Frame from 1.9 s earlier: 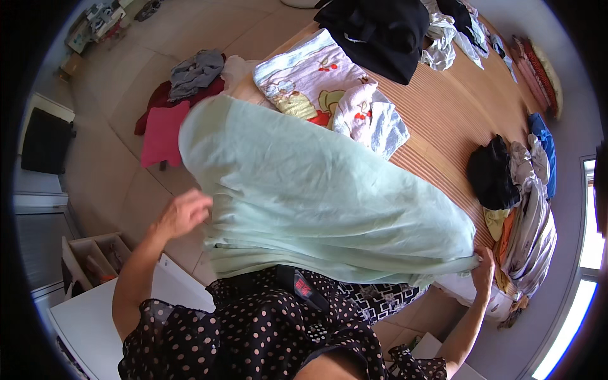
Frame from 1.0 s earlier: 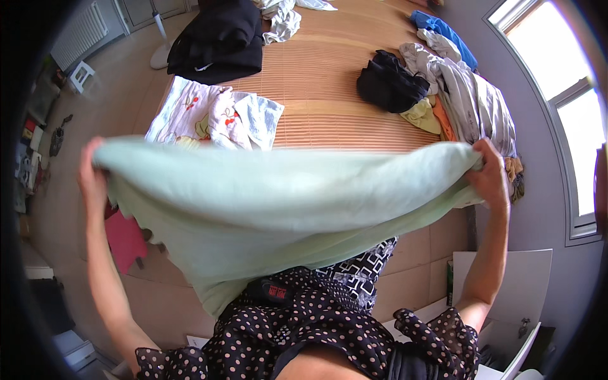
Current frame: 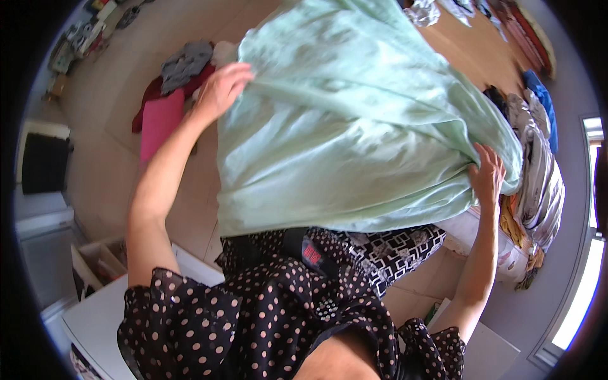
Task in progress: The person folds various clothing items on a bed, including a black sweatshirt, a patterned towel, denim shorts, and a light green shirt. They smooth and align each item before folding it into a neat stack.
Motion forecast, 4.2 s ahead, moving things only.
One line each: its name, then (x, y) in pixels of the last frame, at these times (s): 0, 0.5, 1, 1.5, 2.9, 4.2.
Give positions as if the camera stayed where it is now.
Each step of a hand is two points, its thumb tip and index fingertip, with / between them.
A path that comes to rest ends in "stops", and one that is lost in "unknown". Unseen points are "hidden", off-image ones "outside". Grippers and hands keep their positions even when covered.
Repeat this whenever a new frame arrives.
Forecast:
light green skirt: (347, 128) (318, 146) (348, 132) (346, 85) (326, 87) (370, 79)
left hand: (241, 84)/(251, 69) (162, 169)/(169, 160) (230, 201)/(231, 193) (195, 50)/(216, 45) (207, 125)/(216, 113) (226, 42)/(232, 42)
right hand: (476, 166)/(480, 146) (492, 218)/(491, 207) (403, 229)/(393, 222) (488, 189)/(481, 166) (516, 191)/(521, 186) (438, 189)/(450, 171)

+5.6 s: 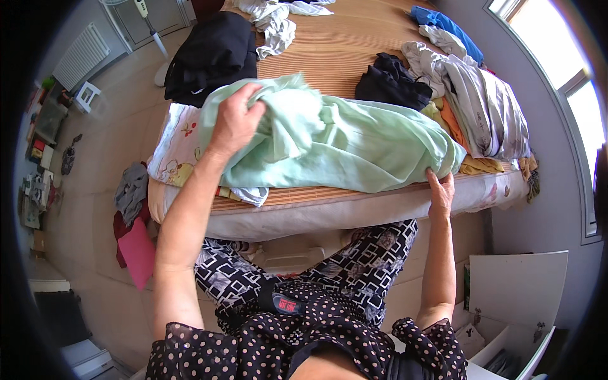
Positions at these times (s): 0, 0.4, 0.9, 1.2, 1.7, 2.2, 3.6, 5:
light green skirt: (333, 138) (327, 142) (237, 124) (247, 142) (270, 138) (272, 142) (276, 140) (288, 141)
small black garment: (391, 84) (391, 84) (391, 84) (391, 84) (391, 84) (391, 84) (406, 147) (400, 148)
left hand: (263, 101)/(265, 91) (323, 173)/(322, 145) (312, 205)/(311, 196) (216, 176)/(200, 152) (229, 141)/(202, 124) (234, 151)/(226, 138) (238, 129)/(226, 119) (262, 135)/(258, 125)
right hand: (430, 170)/(438, 161) (418, 167)/(423, 158) (246, 164)/(230, 147) (304, 137)/(305, 106) (292, 172)/(292, 147) (359, 112)/(365, 94) (408, 167)/(421, 149) (405, 167)/(415, 150)

